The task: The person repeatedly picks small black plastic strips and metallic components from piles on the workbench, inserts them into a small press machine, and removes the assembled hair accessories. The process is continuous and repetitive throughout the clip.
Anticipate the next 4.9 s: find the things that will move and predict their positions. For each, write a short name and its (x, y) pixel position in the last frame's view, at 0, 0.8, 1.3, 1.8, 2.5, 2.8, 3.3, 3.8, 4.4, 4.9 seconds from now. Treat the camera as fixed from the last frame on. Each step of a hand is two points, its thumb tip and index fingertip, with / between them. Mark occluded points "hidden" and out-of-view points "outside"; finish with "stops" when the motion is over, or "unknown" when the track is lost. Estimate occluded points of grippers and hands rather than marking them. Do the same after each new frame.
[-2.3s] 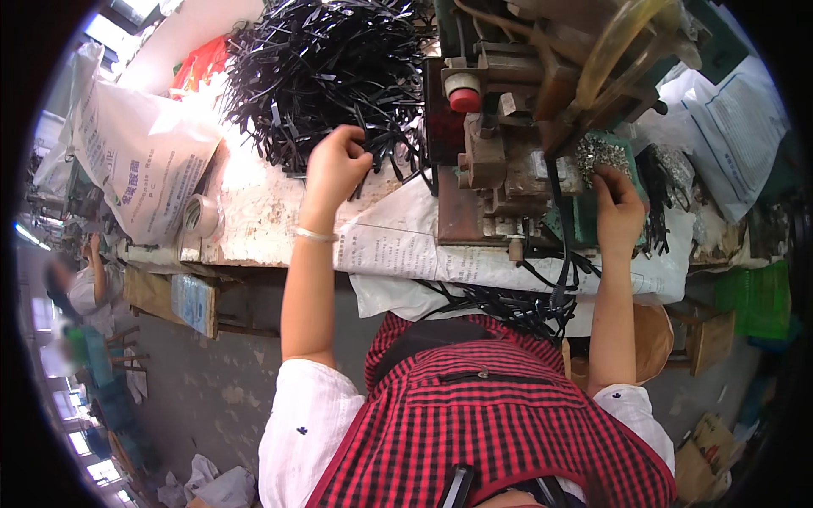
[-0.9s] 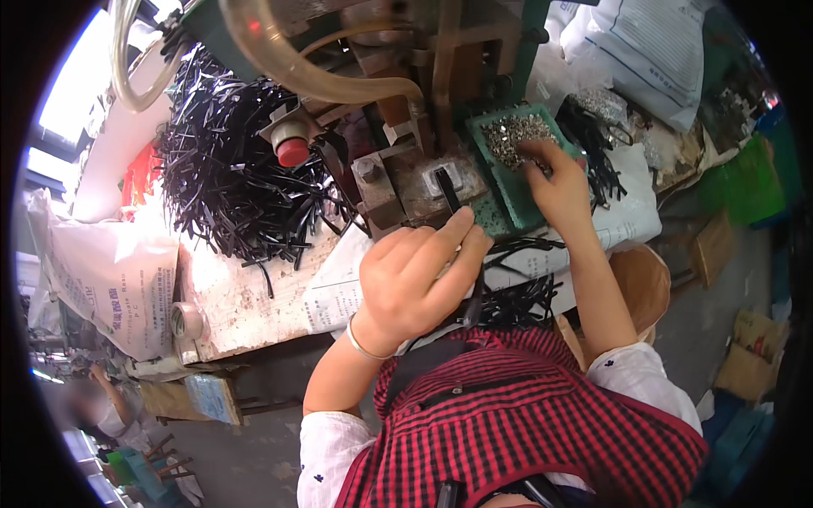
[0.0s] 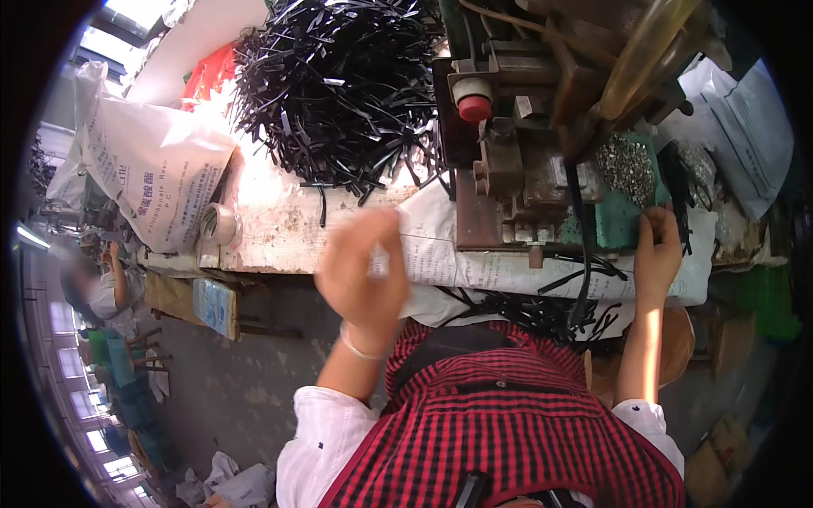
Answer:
black plastic strip: hidden hidden hidden (413, 225) (588, 247) (579, 252) (581, 242) (581, 242) (581, 242) hidden
black plastic strip: hidden hidden hidden hidden hidden hidden hidden hidden (400, 192) (580, 258)
left hand: (411, 222)/(409, 211) (374, 155)/(367, 145) (377, 157)/(374, 153) (385, 160)/(420, 165) (566, 201)/(585, 223) (565, 213)/(579, 235) (422, 161)/(407, 172) (340, 180)/(335, 183) (387, 168)/(395, 173) (573, 247)/(577, 241)
right hand: (644, 218)/(645, 213) (637, 202)/(640, 192) (579, 160)/(598, 138) (597, 198)/(608, 143) (646, 197)/(647, 181) (621, 198)/(625, 192) (620, 184)/(621, 176) (642, 196)/(643, 187) (574, 165)/(593, 141) (595, 189)/(615, 125)

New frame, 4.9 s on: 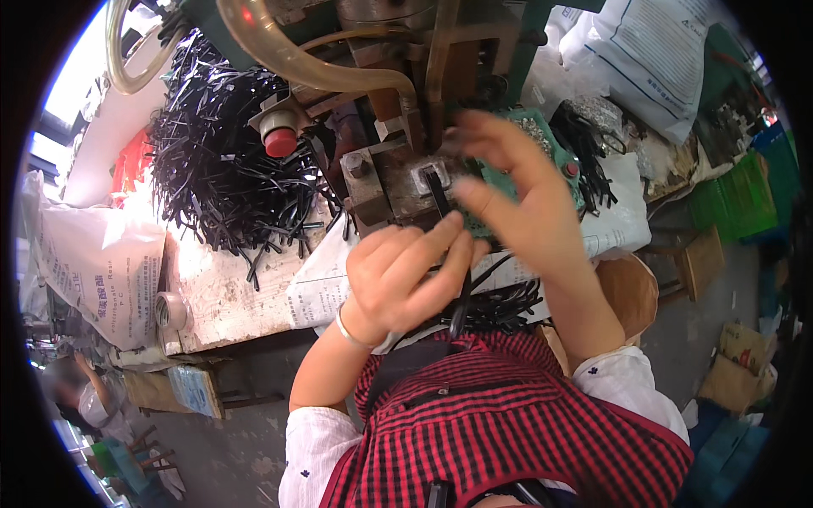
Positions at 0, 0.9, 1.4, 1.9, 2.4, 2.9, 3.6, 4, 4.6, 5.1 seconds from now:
black plastic strip: hidden hidden hidden (296, 183) (233, 189) (466, 253) (465, 241) (465, 241) (465, 241) hidden
black plastic strip: hidden hidden hidden hidden hidden hidden hidden (218, 199) (284, 217) (241, 204)
left hand: (463, 244)/(459, 238) (273, 285)/(264, 275) (307, 205)/(309, 197) (286, 197)/(285, 185) (273, 166)/(261, 153) (465, 232)/(464, 227) (292, 269)/(295, 257) (241, 200)/(228, 182) (265, 203)/(291, 198) (275, 182)/(250, 169)
right hand: (469, 184)/(475, 116) (553, 183)/(553, 176) (565, 195)/(568, 187) (479, 165)/(481, 149) (429, 167)/(447, 124) (553, 159)/(561, 135) (549, 176)/(548, 167) (529, 157)/(528, 146) (524, 178)/(522, 167) (438, 164)/(453, 120)

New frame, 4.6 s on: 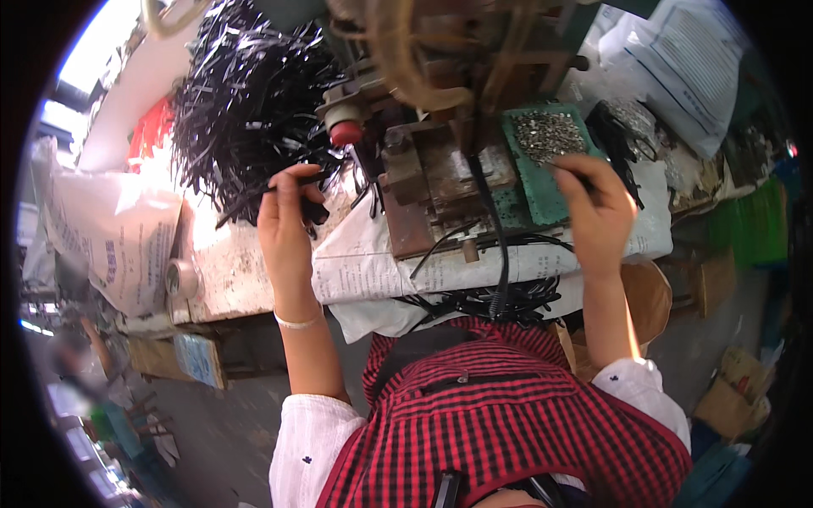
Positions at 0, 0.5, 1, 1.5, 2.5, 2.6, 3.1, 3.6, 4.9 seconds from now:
black plastic strip: (309, 193) (270, 175) (504, 245) (498, 234) (498, 234) (498, 234) (498, 234) hidden hidden
black plastic strip: hidden hidden hidden hidden hidden hidden (301, 219) (499, 242) (498, 232)
left hand: (289, 177)/(316, 174) (307, 154)/(281, 139) (485, 217)/(495, 220) (471, 263)/(478, 248) (257, 260)/(253, 252) (283, 243)/(277, 234) (282, 210)/(289, 204) (501, 230)/(490, 222) (252, 219)/(250, 215)
right hand: (558, 173)/(558, 161) (476, 150)/(494, 106) (591, 148)/(594, 118) (560, 175)/(566, 172) (612, 214)/(613, 204) (586, 198)/(586, 186) (485, 149)/(502, 119) (519, 161)/(527, 102) (559, 161)/(556, 149)

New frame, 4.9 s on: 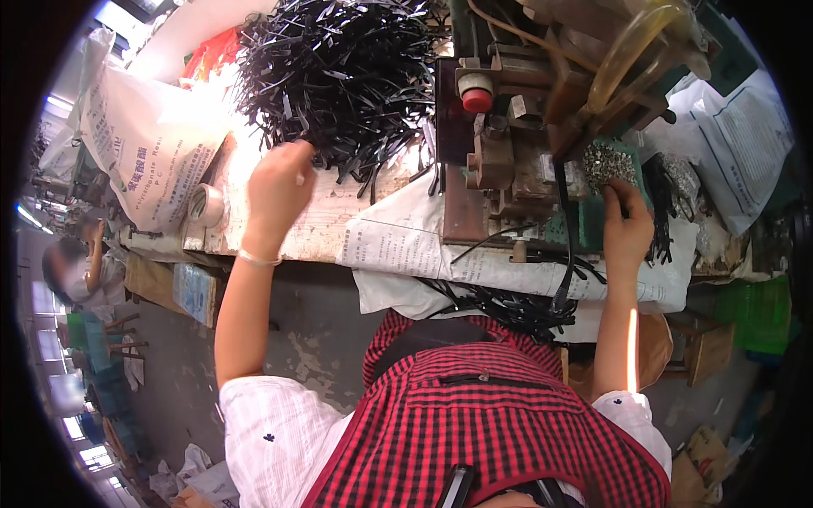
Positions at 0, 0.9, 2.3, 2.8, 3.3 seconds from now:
black plastic strip: hidden (382, 150) (569, 237) stops
left hand: (303, 164)/(303, 160) (401, 145)/(395, 137) (328, 189)/(328, 178) (369, 168)/(364, 161) (375, 166)/(382, 161)
right hand: (612, 194)/(612, 183) (562, 162)/(585, 135) (625, 216)/(628, 208) (645, 249)/(649, 242) (569, 159)/(580, 144)

